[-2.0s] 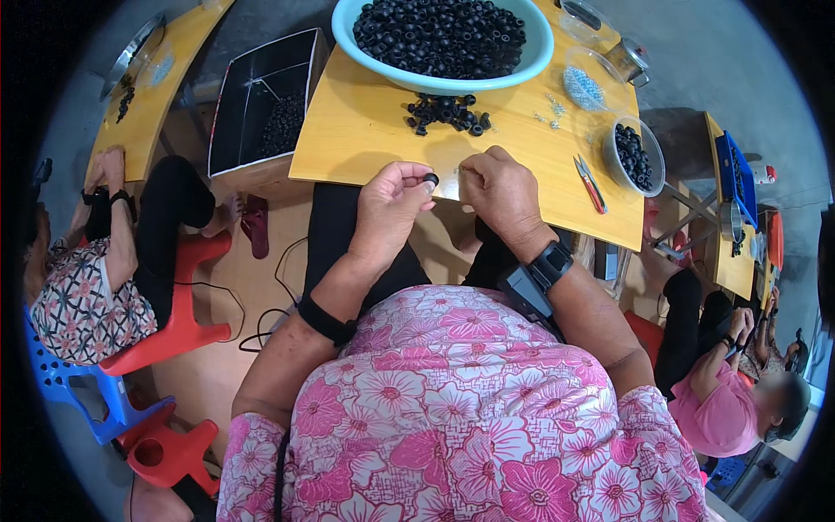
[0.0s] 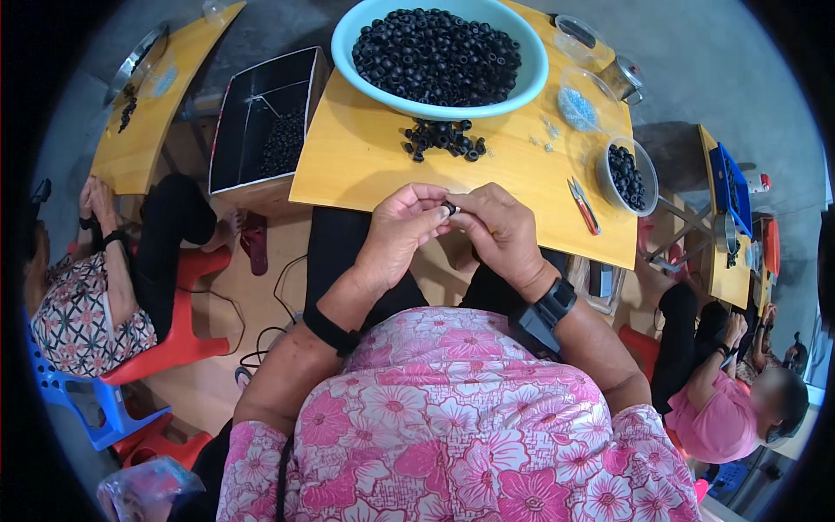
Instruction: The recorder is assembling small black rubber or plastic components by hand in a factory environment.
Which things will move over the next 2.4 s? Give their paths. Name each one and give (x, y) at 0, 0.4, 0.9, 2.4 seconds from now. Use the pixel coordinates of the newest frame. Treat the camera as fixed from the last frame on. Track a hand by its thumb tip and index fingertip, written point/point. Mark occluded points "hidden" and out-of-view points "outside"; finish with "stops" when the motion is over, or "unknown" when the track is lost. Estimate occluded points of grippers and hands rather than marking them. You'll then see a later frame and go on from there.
black round plastic cap: (449, 209) (443, 205) (445, 206) (465, 223)
small black ring component: (480, 147) (480, 148) (478, 153) (474, 226)
left hand: (440, 209)/(445, 195) (438, 210)/(441, 194) (440, 211)/(442, 194) (458, 228)/(461, 206)
right hand: (459, 218)/(455, 199) (496, 156)/(489, 143) (494, 152)/(484, 139) (483, 226)/(476, 214)

